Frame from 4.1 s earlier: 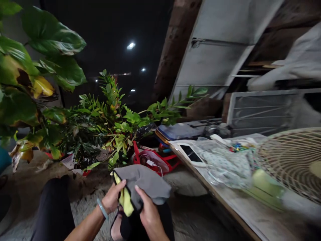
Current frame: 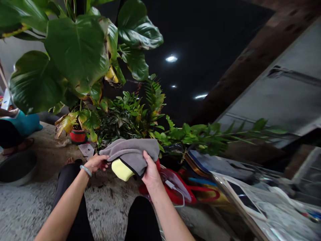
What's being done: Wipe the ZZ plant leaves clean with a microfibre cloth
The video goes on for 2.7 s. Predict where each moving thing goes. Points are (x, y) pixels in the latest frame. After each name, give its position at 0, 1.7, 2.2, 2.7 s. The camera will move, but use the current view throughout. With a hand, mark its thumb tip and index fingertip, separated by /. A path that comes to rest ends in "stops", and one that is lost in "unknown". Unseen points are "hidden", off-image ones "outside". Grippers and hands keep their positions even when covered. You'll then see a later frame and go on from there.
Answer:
grey and yellow microfibre cloth: (130, 156) (133, 129) (122, 128) (126, 123)
left hand: (110, 157)/(108, 158) (106, 144)/(111, 144) unknown
right hand: (142, 150)/(139, 149) (129, 133)/(131, 132) (119, 133)/(123, 132) (121, 129)/(125, 127)

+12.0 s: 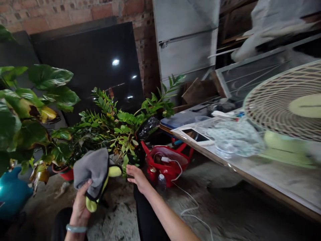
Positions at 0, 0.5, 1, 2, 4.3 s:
grey and yellow microfibre cloth: (94, 174) (115, 167) (96, 153) (77, 138) (83, 160)
left hand: (94, 178)/(92, 175) (117, 170)/(114, 168) (94, 156)/(91, 152) (80, 145)/(76, 142) (84, 171)/(84, 169)
right hand: (125, 171)/(124, 167) (125, 149)/(120, 153) (118, 153)/(118, 153) (119, 157)/(119, 156) (119, 159)/(119, 157)

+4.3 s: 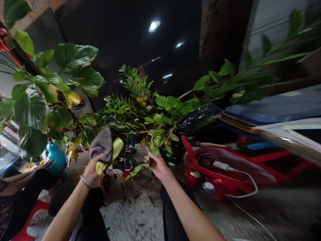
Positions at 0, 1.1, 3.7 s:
grey and yellow microfibre cloth: (105, 149) (122, 147) (102, 139)
left hand: (106, 160)/(106, 158) (124, 150)/(122, 146) (103, 144)/(102, 142)

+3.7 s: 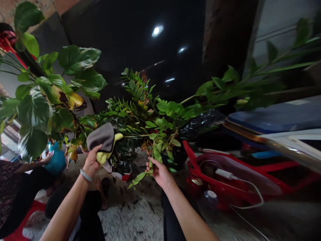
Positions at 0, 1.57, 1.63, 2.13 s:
grey and yellow microfibre cloth: (102, 141) (101, 152) (102, 156) (103, 150)
left hand: (103, 146)/(103, 144) (98, 151)/(98, 149) (99, 156)/(99, 154) (99, 154)/(101, 152)

